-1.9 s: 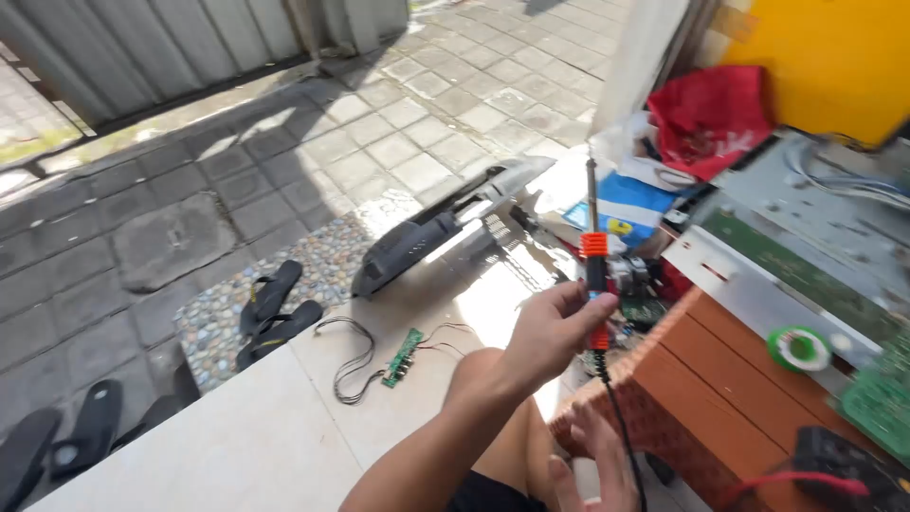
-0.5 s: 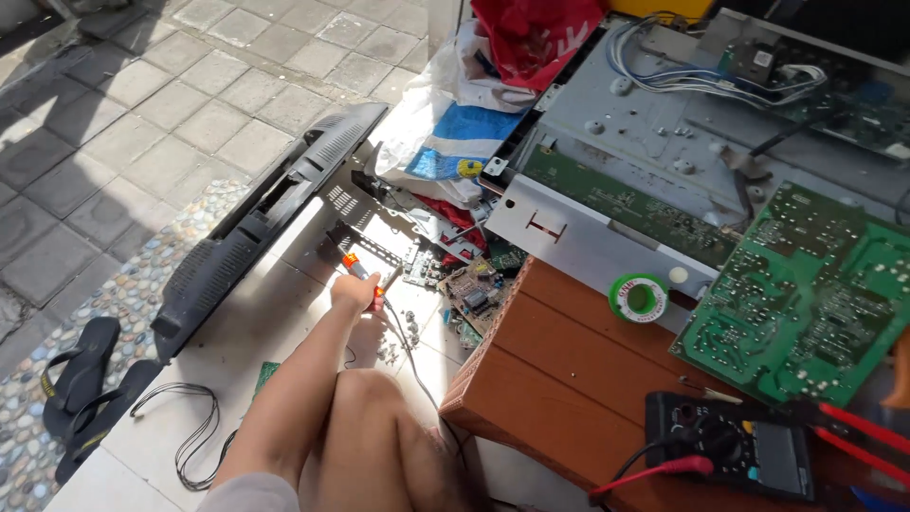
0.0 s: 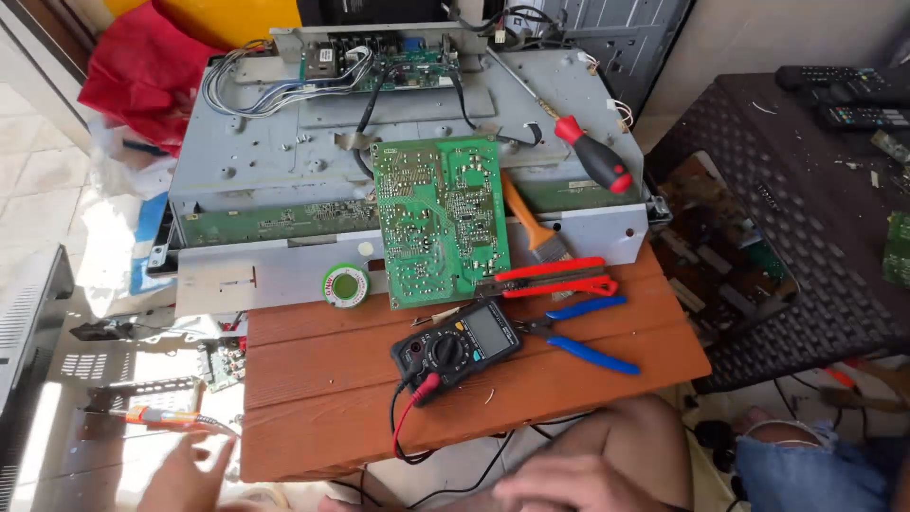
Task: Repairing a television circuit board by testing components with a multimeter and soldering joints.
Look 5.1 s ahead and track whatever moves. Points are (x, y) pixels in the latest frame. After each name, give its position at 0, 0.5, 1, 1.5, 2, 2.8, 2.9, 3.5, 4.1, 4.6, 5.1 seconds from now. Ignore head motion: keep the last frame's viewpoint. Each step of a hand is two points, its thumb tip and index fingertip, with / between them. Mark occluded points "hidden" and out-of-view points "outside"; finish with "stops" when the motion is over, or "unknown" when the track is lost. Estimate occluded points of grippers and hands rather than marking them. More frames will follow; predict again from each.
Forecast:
red utility knife: (555, 277) (522, 280) (544, 281) (574, 261) (584, 188) (579, 197) (581, 199) (571, 202) (577, 208) (578, 211) (567, 209)
left hand: (232, 445)/(205, 441) (296, 484)/(292, 459) (329, 297)/(311, 262) (421, 167)/(387, 130) (427, 160)/(394, 126) stops
right hand: outside/(510, 496) (534, 311)/(518, 267) (528, 300)/(522, 274) (549, 285)/(542, 250) (501, 185)/(496, 176) (505, 190)/(501, 187) (507, 190)/(504, 189) (502, 187)/(499, 187) (499, 198)/(502, 202) (501, 207)/(509, 218) (490, 214)/(493, 218)

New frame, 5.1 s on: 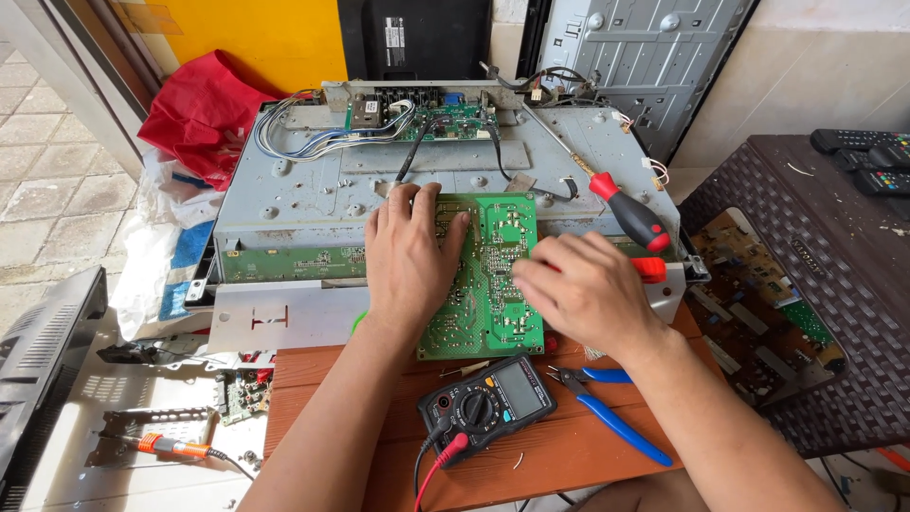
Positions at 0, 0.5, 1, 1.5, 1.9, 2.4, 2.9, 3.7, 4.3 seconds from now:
red utility knife: (594, 266) (594, 274) (600, 277) (591, 284) (598, 296) (601, 301) (600, 299) (593, 268) (613, 379)
right hand: (521, 271)/(523, 276) (523, 275)/(528, 285) (529, 279)/(542, 291) (522, 291)/(530, 296) (524, 302)/(541, 313) (533, 316)/(537, 318) (528, 304)/(537, 310) (546, 261)/(547, 253) (597, 388)/(613, 386)

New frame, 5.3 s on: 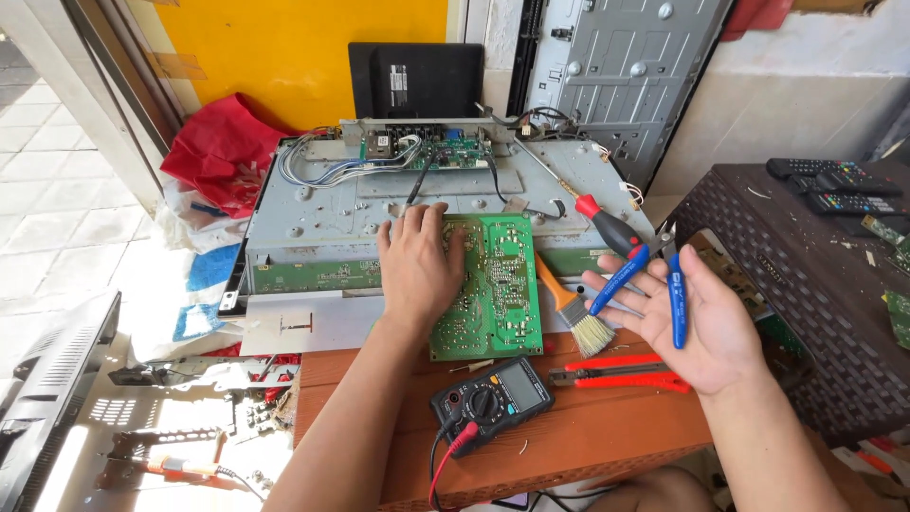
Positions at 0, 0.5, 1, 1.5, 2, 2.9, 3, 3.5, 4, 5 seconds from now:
blue-handled cutting pliers: (654, 277) (590, 233) (536, 231) (493, 215) (550, 219) (521, 308) (519, 309) (519, 311) (524, 308) (525, 316)
left hand: (458, 233)/(441, 205) (422, 209)/(430, 185) (459, 214)/(459, 190) (481, 201)/(487, 209) (437, 197)/(437, 180) (459, 224)/(443, 210) stops
right hand: (687, 244)/(665, 275) (586, 240)/(580, 257) (526, 228)/(546, 263) (477, 278)/(517, 191) (537, 226)/(537, 197) (515, 325)/(511, 286) (515, 326)/(512, 287) (509, 323)/(510, 292) (517, 321)/(519, 287) (520, 326)/(520, 297)

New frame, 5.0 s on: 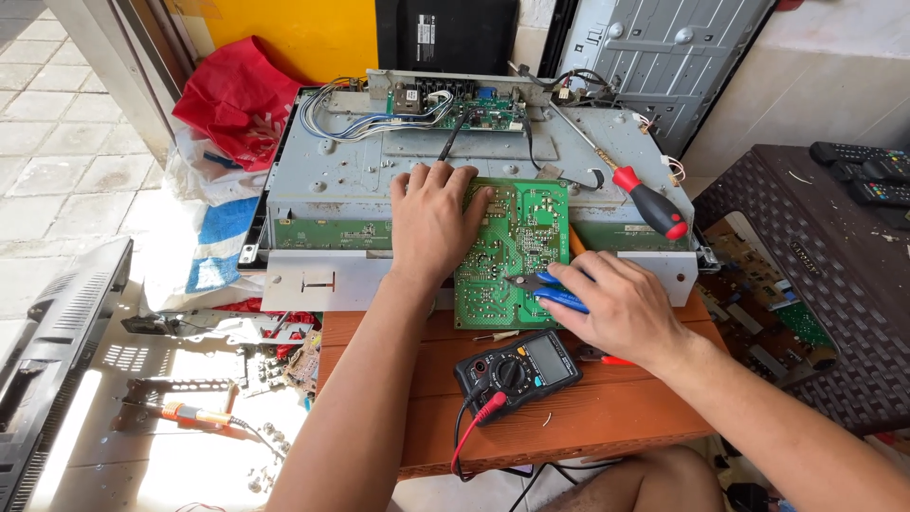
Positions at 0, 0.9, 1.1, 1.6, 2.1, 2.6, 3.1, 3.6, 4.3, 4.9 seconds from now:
blue-handled cutting pliers: (555, 289) (550, 298) (564, 290) (576, 298) (572, 301) (563, 267) (552, 254) (557, 268) (571, 264) (595, 239)
left hand: (490, 190)/(472, 173) (489, 190)/(470, 173) (487, 192)/(469, 174) (487, 191)/(469, 173) (487, 192)/(469, 175) (481, 184)/(468, 175) (468, 186)/(468, 175) stops
right hand: (548, 299)/(550, 268) (544, 309)/(546, 280) (553, 306)/(555, 272) (568, 311)/(570, 275) (562, 316)/(564, 277) (547, 286)/(555, 242) (535, 268)/(545, 230) (543, 282)/(552, 245) (557, 278)/(566, 243) (581, 254)/(597, 217)

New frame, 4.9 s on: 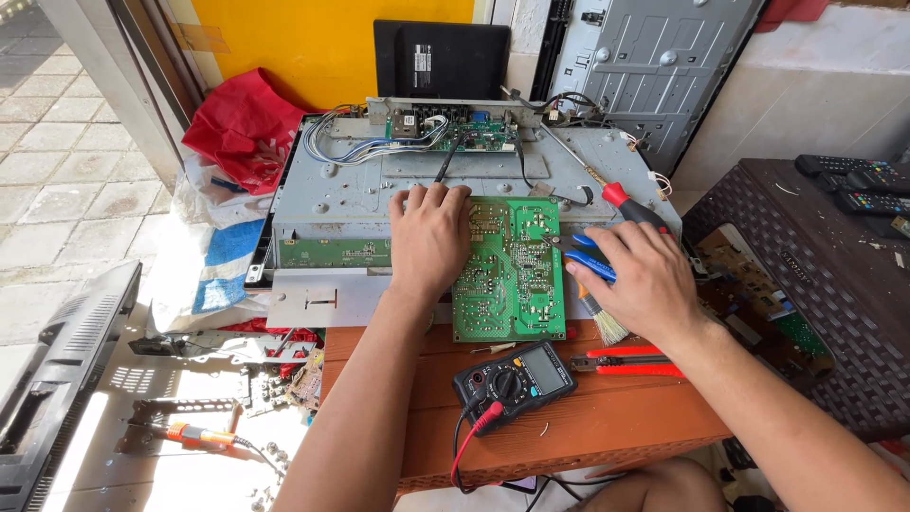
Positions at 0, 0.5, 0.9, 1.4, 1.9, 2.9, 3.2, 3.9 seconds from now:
blue-handled cutting pliers: (587, 253) (547, 242) (534, 236) (529, 233) (539, 232) (520, 227) (514, 226) (511, 228)
left hand: (465, 202)/(465, 194) (449, 204)/(457, 176) (446, 203)/(453, 174) (449, 206)/(453, 174) (448, 207)/(451, 172) (433, 227)/(448, 169) stops
right hand: (574, 268)/(588, 232) (533, 254)/(546, 223) (520, 246)/(536, 216) (517, 240)/(531, 217) (525, 242)/(536, 219) (504, 236)/(515, 207) (500, 236)/(513, 206) (500, 234)/(510, 217)

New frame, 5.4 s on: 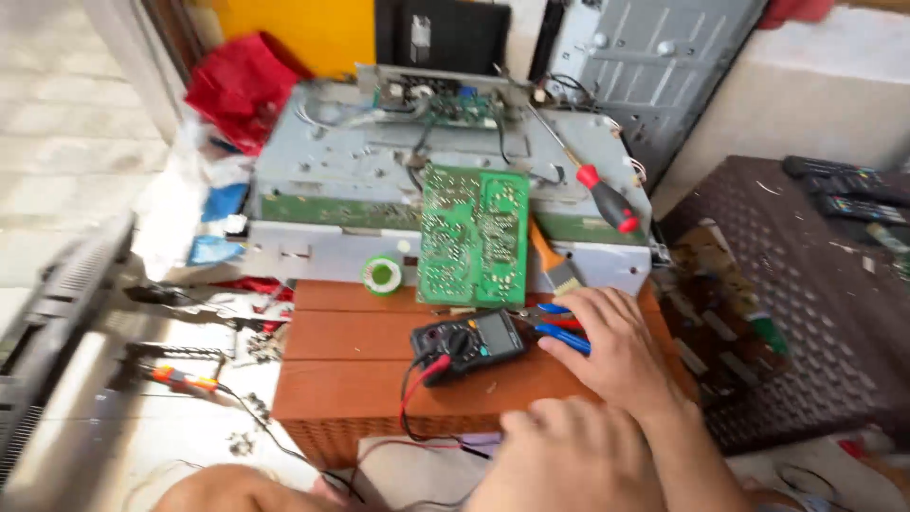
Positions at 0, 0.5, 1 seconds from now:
orange-handled paintbrush: (552, 263) (546, 245) (509, 155)
right hand: (542, 338)/(554, 297) (546, 265)/(555, 244) (484, 164)/(486, 147)

